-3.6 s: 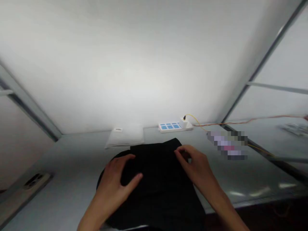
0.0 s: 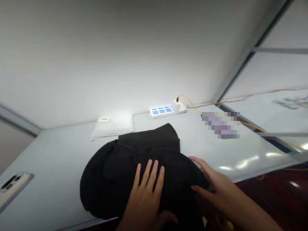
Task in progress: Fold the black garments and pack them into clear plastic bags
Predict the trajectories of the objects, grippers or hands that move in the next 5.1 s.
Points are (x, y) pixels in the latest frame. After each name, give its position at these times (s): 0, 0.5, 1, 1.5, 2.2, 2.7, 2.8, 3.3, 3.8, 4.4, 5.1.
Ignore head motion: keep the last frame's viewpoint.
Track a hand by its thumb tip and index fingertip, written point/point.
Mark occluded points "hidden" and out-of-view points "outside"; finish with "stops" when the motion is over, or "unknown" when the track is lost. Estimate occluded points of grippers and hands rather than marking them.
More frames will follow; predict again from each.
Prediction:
black garment: (154, 172) (140, 167) (140, 163) (128, 174) (122, 163) (150, 145) (152, 152) (154, 141) (160, 134) (160, 125) (202, 139)
clear plastic bag: (114, 126) (114, 126) (114, 126) (114, 126) (110, 126) (125, 136) (149, 131) (154, 123) (161, 126) (159, 122) (206, 142)
left hand: (179, 218)/(167, 167) (156, 171)/(141, 149) (164, 183)/(154, 169) (114, 177)/(110, 166) (125, 168)/(125, 153) (141, 161)/(152, 155) (147, 164)/(156, 166) (157, 148)/(162, 141) (168, 131)/(174, 129) (152, 124)/(154, 116) (169, 150)/(174, 130)

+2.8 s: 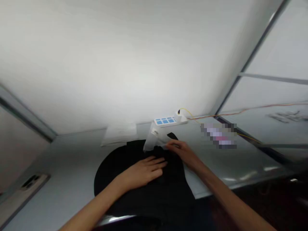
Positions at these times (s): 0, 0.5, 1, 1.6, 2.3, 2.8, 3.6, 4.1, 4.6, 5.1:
black garment: (158, 158) (159, 149) (164, 142) (164, 134) (202, 148) stops
black garment: (149, 192) (149, 192) (149, 192) (149, 192) (149, 192) (149, 171) (146, 166) (138, 167) (135, 164) (115, 171)
clear plastic bag: (156, 139) (160, 132) (166, 135) (164, 132) (206, 151) stops
left hand: (154, 168)/(162, 172) (161, 156)/(166, 150) (172, 140)/(177, 138) (157, 134)/(159, 126) (173, 157)/(177, 139) (125, 183)/(133, 180) (141, 188)/(139, 160) (168, 169)/(164, 153) unknown
right hand: (166, 147)/(165, 151) (166, 147)/(159, 144) (172, 150)/(165, 147) (173, 140)/(170, 130) (195, 171)/(194, 154) (190, 184)/(181, 179) (172, 181)/(164, 156) (182, 159)/(166, 150) (153, 149)/(166, 129) (137, 154)/(133, 146)

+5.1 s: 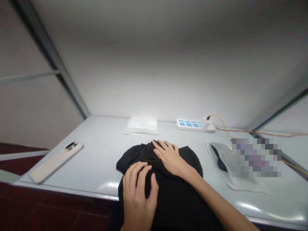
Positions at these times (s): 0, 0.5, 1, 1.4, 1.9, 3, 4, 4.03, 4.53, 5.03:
black garment: (147, 158) (145, 157) (143, 157) (142, 151) (142, 150) (158, 149) (160, 142) (160, 144) (155, 128) (160, 142)
clear plastic bag: (141, 126) (141, 126) (141, 126) (141, 126) (141, 124) (160, 127) (162, 119) (162, 119) (157, 120) (158, 121)
left hand: (155, 175)/(155, 164) (169, 166)/(170, 157) (130, 157)/(125, 151) (149, 159)/(141, 142) (134, 159)/(140, 144) (149, 151)/(157, 143) (156, 138)/(164, 135) (156, 138)/(164, 135) (148, 131)/(150, 124) (152, 134)/(156, 134)
right hand: (156, 149)/(153, 140) (176, 145)/(169, 136) (153, 150)/(155, 140) (145, 139)/(146, 138) (151, 128)/(150, 130) (164, 136)/(162, 134) (174, 127)/(170, 127) (175, 127)/(170, 127) (172, 133)/(168, 121) (171, 132)/(166, 128)

